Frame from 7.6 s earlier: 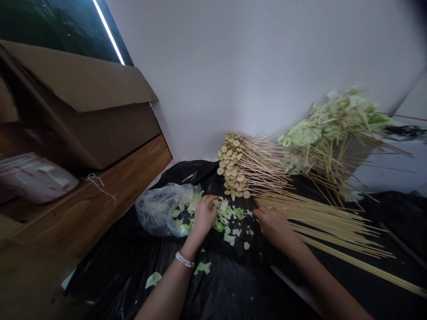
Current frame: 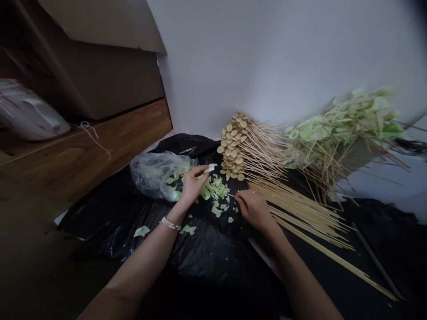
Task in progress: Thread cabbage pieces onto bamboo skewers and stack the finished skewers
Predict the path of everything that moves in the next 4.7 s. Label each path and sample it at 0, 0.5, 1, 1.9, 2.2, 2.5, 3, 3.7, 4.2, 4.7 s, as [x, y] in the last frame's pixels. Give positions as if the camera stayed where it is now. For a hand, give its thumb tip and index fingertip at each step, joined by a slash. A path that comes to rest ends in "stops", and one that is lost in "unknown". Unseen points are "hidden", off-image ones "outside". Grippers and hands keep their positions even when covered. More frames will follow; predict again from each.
bamboo skewer: [234, 196] [239, 189] [239, 189] [239, 190] [237, 191] [244, 185] [237, 190] stops
white cabbage piece: [210, 168] [220, 172] [222, 172] [226, 175] [229, 182] [237, 175] [230, 181] stops
left hand: [209, 173]/[210, 168] [216, 176]/[214, 174] [218, 178]/[216, 173] [222, 183]/[221, 177] [227, 188]/[227, 182] [211, 174]/[212, 170] [202, 182]/[209, 176] [205, 181]/[208, 178] [209, 174]/[209, 175] [213, 177]/[212, 171]
right hand: [237, 197]/[237, 201] [243, 192]/[239, 192] [243, 192]/[240, 192] [243, 194]/[239, 196] [241, 193]/[237, 198] [247, 190]/[243, 190] [242, 193]/[237, 193] stops

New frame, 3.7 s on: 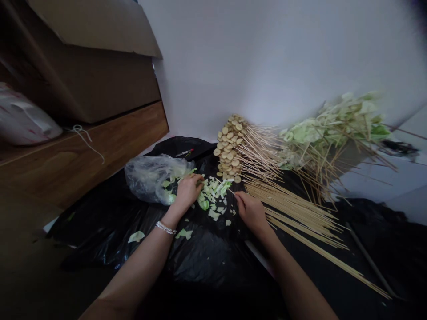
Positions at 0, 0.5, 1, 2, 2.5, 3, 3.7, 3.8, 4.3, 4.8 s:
pale cabbage piece: [203, 181] [206, 180] [208, 177] [213, 178] [213, 178] [212, 180] [211, 178] [211, 179] [214, 180] [217, 184]
left hand: [202, 184]/[205, 181] [205, 177]/[206, 178] [210, 180]/[209, 174] [214, 180]/[210, 176] [214, 182]/[209, 176] [211, 178]/[209, 178] [210, 180]/[204, 171] [211, 181]/[206, 172] [213, 182]/[209, 180] [220, 187]/[216, 184]

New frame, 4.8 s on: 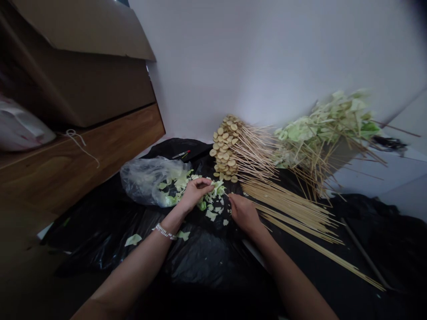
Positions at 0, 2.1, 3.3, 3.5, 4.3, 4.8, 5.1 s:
bamboo skewer: [228, 196] [231, 204] [230, 188] [228, 189] stops
white cabbage piece: [219, 188] [211, 189] [217, 177] [216, 179] [212, 182] stops
left hand: [216, 188]/[212, 185] [197, 186]/[201, 183] [202, 177]/[203, 177] [202, 178]/[202, 176] [200, 177]/[196, 174] [198, 176]/[201, 174] [200, 177]/[197, 170]
right hand: [231, 200]/[227, 201] [240, 197]/[232, 189] [235, 194]/[231, 191] [234, 195]/[230, 191] [232, 197]/[227, 194] stops

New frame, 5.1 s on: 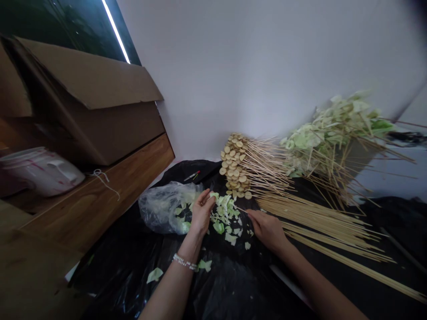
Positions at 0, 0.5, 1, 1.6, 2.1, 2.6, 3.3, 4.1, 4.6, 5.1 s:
bamboo skewer: [244, 210] [242, 210] [243, 210] [243, 211] [243, 211] [244, 213] [244, 222] [246, 218] [402, 96] [387, 135]
white cabbage piece: [228, 203] [227, 202] [227, 203] [231, 202] [231, 203] [221, 199] [218, 192] [220, 192] [417, 31] [373, 114]
pale green cabbage piece: [214, 196] [215, 197] [219, 199] [224, 199] [226, 201] [216, 197] [213, 190] [213, 187] [415, 18] [367, 107]
left hand: [215, 197]/[211, 191] [216, 198]/[213, 195] [218, 199]/[217, 195] [223, 202]/[222, 196] [226, 204]/[226, 197] [214, 197]/[214, 192] [213, 194]/[214, 190] [212, 193]/[226, 195] [212, 194]/[221, 193] [212, 194]/[219, 192]
right hand: [250, 217]/[244, 214] [251, 217]/[243, 213] [252, 218]/[244, 214] [253, 219]/[244, 217] [251, 219]/[244, 218] [253, 220]/[249, 226] [251, 232]/[248, 240] [256, 226]/[251, 235] [399, 111]/[382, 114] [372, 124]/[372, 133]

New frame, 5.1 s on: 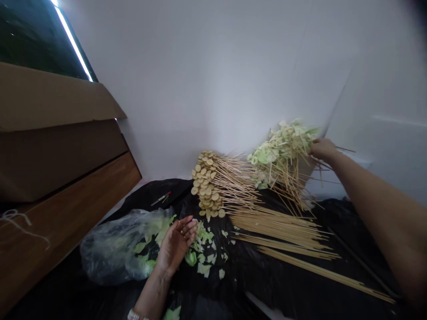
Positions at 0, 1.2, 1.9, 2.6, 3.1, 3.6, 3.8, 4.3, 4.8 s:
bamboo skewer: hidden [242, 235] [223, 235] [219, 232] [218, 235] stops
light green cabbage leaf piece: hidden hidden [194, 235] [201, 235] [204, 231] [203, 230] [200, 228] [198, 229] [203, 229]
left hand: [182, 221]/[190, 218] [178, 221]/[183, 222] [197, 238]/[195, 241] [206, 235]/[202, 232] [207, 236]/[205, 226] [203, 234]/[200, 221] [201, 233]/[198, 224] [199, 230]/[195, 228] [204, 232]/[200, 233]
right hand: [308, 145]/[310, 152] [251, 241]/[251, 242] [234, 239]/[231, 241] [229, 245]/[222, 231] [230, 246]/[220, 233] stops

